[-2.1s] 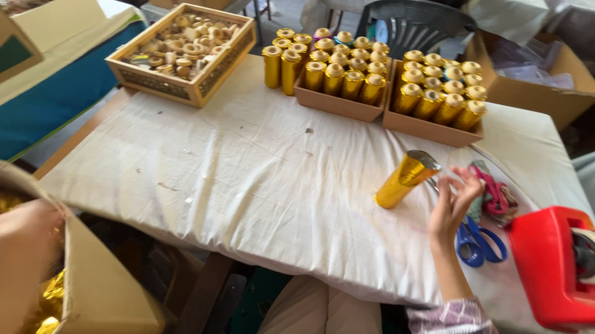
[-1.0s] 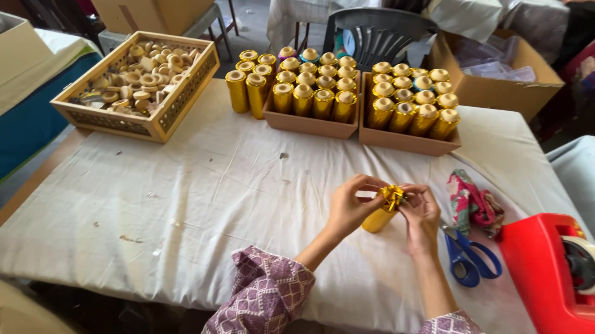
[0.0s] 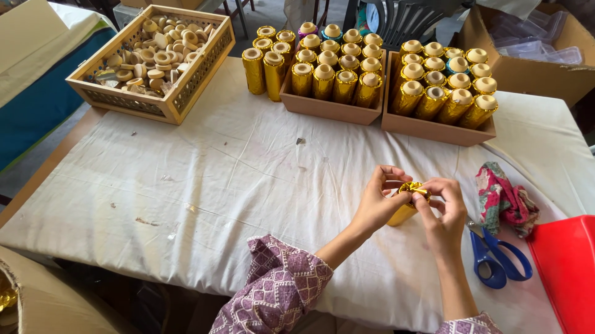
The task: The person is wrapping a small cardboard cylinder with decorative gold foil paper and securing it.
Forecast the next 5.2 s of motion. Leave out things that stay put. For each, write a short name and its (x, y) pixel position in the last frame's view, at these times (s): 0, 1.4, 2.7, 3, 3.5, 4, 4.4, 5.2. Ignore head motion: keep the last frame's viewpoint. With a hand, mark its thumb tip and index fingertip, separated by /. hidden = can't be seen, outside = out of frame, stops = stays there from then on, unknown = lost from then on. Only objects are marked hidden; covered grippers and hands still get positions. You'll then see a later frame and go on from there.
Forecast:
left hand: (411, 193)/(401, 174) (415, 194)/(406, 179) (406, 194)/(402, 182) (404, 192)/(402, 179) (394, 185)/(396, 172) (398, 182)/(403, 173) (400, 185)/(393, 168) (404, 186)/(397, 176)
right hand: (418, 194)/(421, 191) (420, 196)/(426, 181) (409, 209)/(417, 196) (401, 214)/(414, 195) (394, 206)/(416, 189) (396, 205)/(403, 193) (394, 206)/(415, 185) (406, 202)/(412, 196)

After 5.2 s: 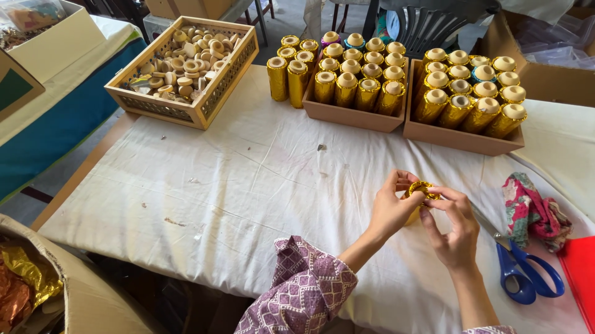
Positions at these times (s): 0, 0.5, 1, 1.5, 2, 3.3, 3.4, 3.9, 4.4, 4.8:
left hand: (419, 192)/(413, 181) (413, 189)/(414, 181) (415, 195)/(415, 180) (419, 192)/(412, 179) (417, 193)/(411, 179) (205, 112)/(198, 108) (198, 104)/(192, 103) (190, 94)/(187, 91) (190, 106)/(195, 101) (190, 104)/(194, 106)

